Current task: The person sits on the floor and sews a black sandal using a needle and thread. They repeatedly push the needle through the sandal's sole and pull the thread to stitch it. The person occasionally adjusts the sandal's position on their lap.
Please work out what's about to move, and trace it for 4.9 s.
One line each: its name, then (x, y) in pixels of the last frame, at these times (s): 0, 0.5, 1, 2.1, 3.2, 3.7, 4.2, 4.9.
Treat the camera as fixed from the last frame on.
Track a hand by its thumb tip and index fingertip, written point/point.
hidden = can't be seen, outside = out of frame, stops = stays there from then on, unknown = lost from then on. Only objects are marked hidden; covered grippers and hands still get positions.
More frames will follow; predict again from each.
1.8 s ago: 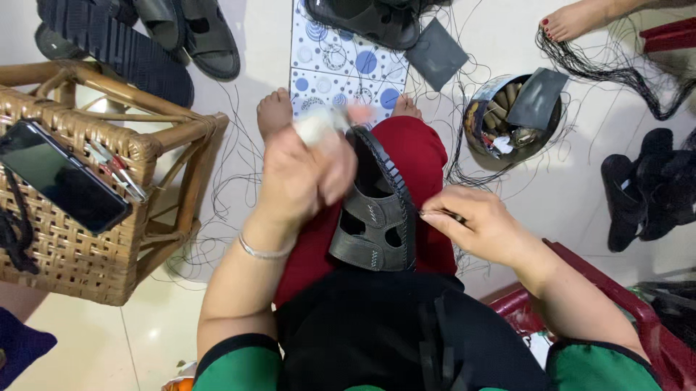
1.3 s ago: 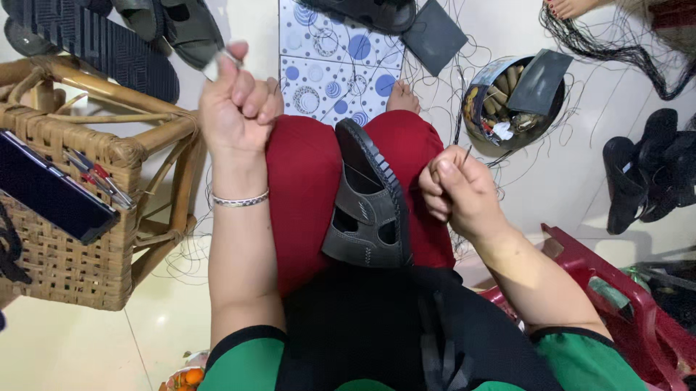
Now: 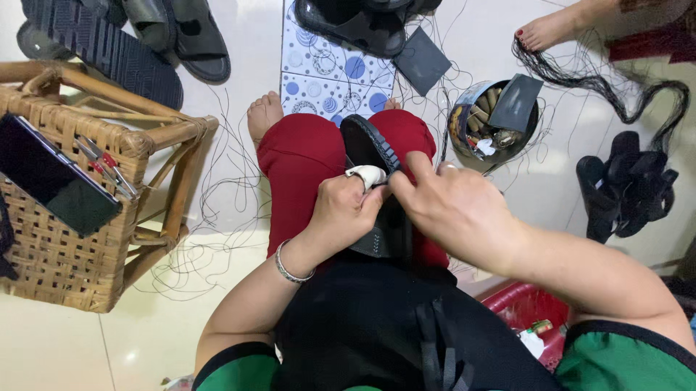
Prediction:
sewing awl needle: (415, 182) (414, 182) (417, 185) (420, 185) (419, 186) (418, 185) (480, 186) (460, 196)
black sewing thread: (385, 185) (380, 178) (385, 182) (375, 177) (386, 184) (390, 176) (422, 184) (430, 195)
left hand: (385, 188)/(362, 200) (373, 184)/(373, 175) (374, 214)/(373, 210) (370, 183)/(368, 158) (381, 217)/(380, 210) (398, 184)/(384, 187) (385, 186)/(395, 148) (365, 170)/(366, 143)
right hand: (426, 186)/(418, 190) (408, 192)/(408, 181) (408, 188)/(407, 180) (410, 187)/(413, 178) (411, 188)/(411, 180) (413, 188)/(410, 181) (479, 209)/(443, 184) (435, 200)/(444, 170)

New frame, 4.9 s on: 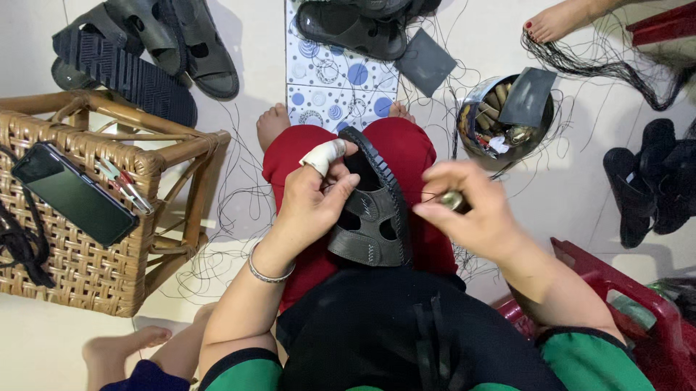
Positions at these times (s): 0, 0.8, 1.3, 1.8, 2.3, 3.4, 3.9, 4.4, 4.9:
sewing awl needle: (448, 200) (680, 144) (444, 195) (434, 183) (438, 177) (434, 178) (436, 177) (419, 178) (405, 182)
black sewing thread: (418, 200) (421, 187) (406, 198) (391, 187) (313, 192) hidden hidden hidden (367, 187)
left hand: (353, 178)/(352, 151) (269, 166)/(271, 152) (371, 224)/(378, 206) (354, 173)/(326, 184) (259, 169)/(254, 153) (381, 184)/(368, 159) (383, 181)/(369, 154) (379, 173)/(364, 156) (357, 195)/(348, 197)
right hand: (423, 205)/(431, 174) (695, 104)/outside (410, 198)/(409, 203) (419, 173)/(415, 195) (448, 191)/(419, 174) (437, 195)/(402, 183) (443, 193)/(403, 181) (429, 198)/(405, 180) (404, 196)/(399, 179)

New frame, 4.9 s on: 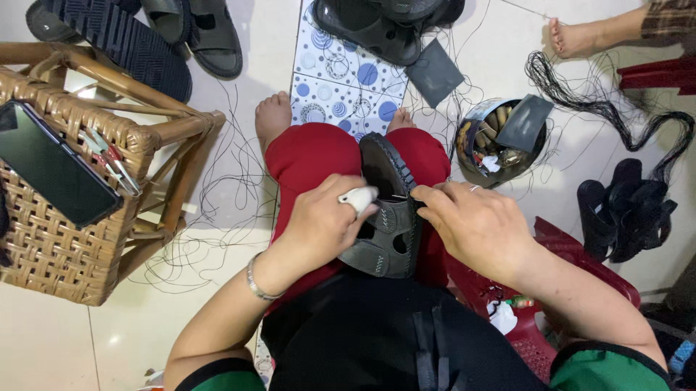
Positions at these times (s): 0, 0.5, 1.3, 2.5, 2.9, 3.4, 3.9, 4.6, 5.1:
black sandal: (385, 206) (388, 210) (391, 213) (379, 213) (379, 213) (379, 213) (379, 213) (416, 204) (407, 222)
sewing awl needle: (424, 199) (429, 205) (450, 205) hidden (467, 208) (466, 189) (516, 228) (481, 194) (481, 197)
black sewing thread: (386, 199) (403, 201) (398, 202) (434, 199) (431, 212) (341, 144) hidden hidden hidden
left hand: (376, 206)/(365, 206) (394, 209)/(396, 200) (391, 215)/(389, 185) (349, 220)/(334, 214) (362, 169)/(384, 151) (269, 56)/(289, 59) (346, 211)/(343, 207) (271, 185)/(252, 161) (379, 215)/(383, 191)
right hand: (422, 213)/(419, 195) (423, 213)/(419, 190) (456, 218)/(425, 201) (646, 106)/(646, 107) (445, 205)/(443, 198) (456, 177)/(449, 210) (475, 209)/(462, 195) (458, 192)/(466, 144) (451, 197)/(433, 171)

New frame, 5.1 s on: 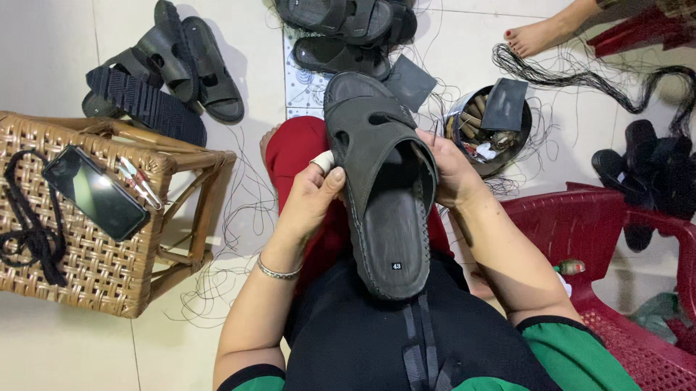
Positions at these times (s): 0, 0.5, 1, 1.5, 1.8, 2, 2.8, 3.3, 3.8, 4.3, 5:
black sandal: (381, 182) (380, 192) (375, 166) (374, 179) (369, 180) (369, 180) (364, 182) (365, 177) (369, 168) stops
sewing awl needle: (436, 142) (437, 145) (437, 147) (406, 202) (435, 185) (450, 169) (412, 155) (396, 159) (401, 158) (407, 154) (396, 155)
black sewing thread: hidden hidden hidden hidden (298, 199) hidden hidden hidden (371, 163) (275, 180) (377, 161)
left hand: (345, 171)/(351, 156) (343, 177)/(349, 169) (326, 183)/(319, 163) (226, 209)/(220, 197) (246, 196)/(223, 189) (314, 163)/(305, 141) (379, 148)/(375, 117) (369, 174)/(355, 153) (367, 175)/(350, 174) (121, 173)/(116, 181) (361, 173)/(353, 188)
right hand: (410, 148)/(393, 134) (415, 163)/(401, 154) (409, 163)/(407, 125) (392, 203)/(405, 163) (415, 190)/(420, 151) (439, 171)/(425, 142) (412, 170)/(396, 160) (396, 168)/(392, 151) (400, 166)/(395, 150) (405, 161)/(402, 145) (394, 164)/(389, 150)

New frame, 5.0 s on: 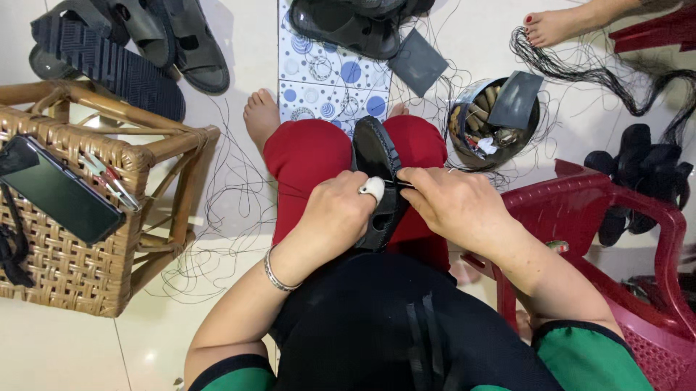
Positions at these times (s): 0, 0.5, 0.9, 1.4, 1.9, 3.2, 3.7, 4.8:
black sandal: (375, 182) (371, 180) (370, 186) (366, 186) (368, 201) stops
sewing awl needle: (409, 185) (405, 190) (403, 188) (480, 191) (447, 225) (460, 212) (467, 192) (445, 193)
black sewing thread: (386, 185) (381, 198) (374, 188) (413, 192) (407, 226) (301, 182) hidden hidden
left hand: (367, 197)/(358, 212) (380, 227)/(373, 228) (367, 192)/(367, 173) (368, 195)/(365, 157) (357, 175)/(357, 161) (144, 108)/(179, 100) (391, 194)/(379, 169) (394, 185)/(391, 147)
right hand: (406, 194)/(402, 179) (407, 194)/(398, 179) (400, 193)/(395, 175) (467, 208)/(444, 163) (424, 230)/(436, 253) (429, 209)/(417, 214) (442, 183)/(431, 201) (455, 240)/(415, 188)

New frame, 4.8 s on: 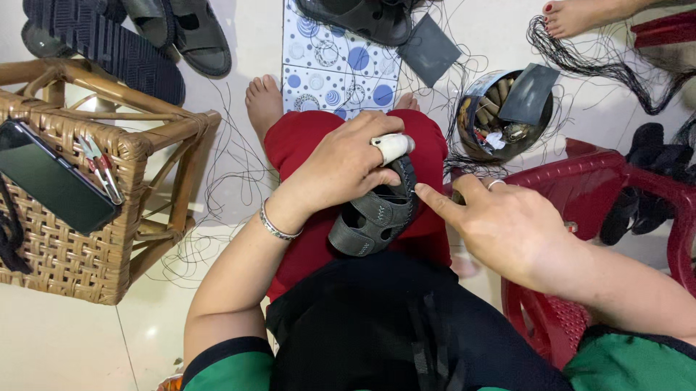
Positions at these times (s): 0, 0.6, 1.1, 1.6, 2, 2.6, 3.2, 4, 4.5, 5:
black sandal: (376, 201) (386, 192) (386, 188) (384, 190) (388, 191) (386, 185) (382, 190) (378, 193) stops
sewing awl needle: (455, 195) (431, 186) (423, 181) (492, 189) (451, 193) (417, 189) (512, 190) (469, 193) (422, 218) (681, 113)
black sewing thread: hidden (393, 187) (400, 192) (431, 186) (402, 192) (381, 187) (437, 190) (423, 198) (383, 207) (433, 197)
left hand: (402, 186)/(401, 146) (398, 189)/(383, 158) (395, 205)/(399, 193) (377, 189)/(385, 158) (386, 205)/(385, 168) (384, 194)/(384, 190) (366, 189)/(369, 143) (364, 169)/(360, 151) (378, 222)/(369, 190) (331, 228)/(336, 234)
right hand: (462, 244)/(424, 189) (423, 192)/(437, 190) (429, 187)/(427, 183) (499, 196)/(446, 167) (443, 202)/(424, 193) (421, 192)/(416, 186) (494, 207)/(466, 173) (449, 180)/(442, 199) (395, 214)/(385, 205) (662, 98)/(686, 80)

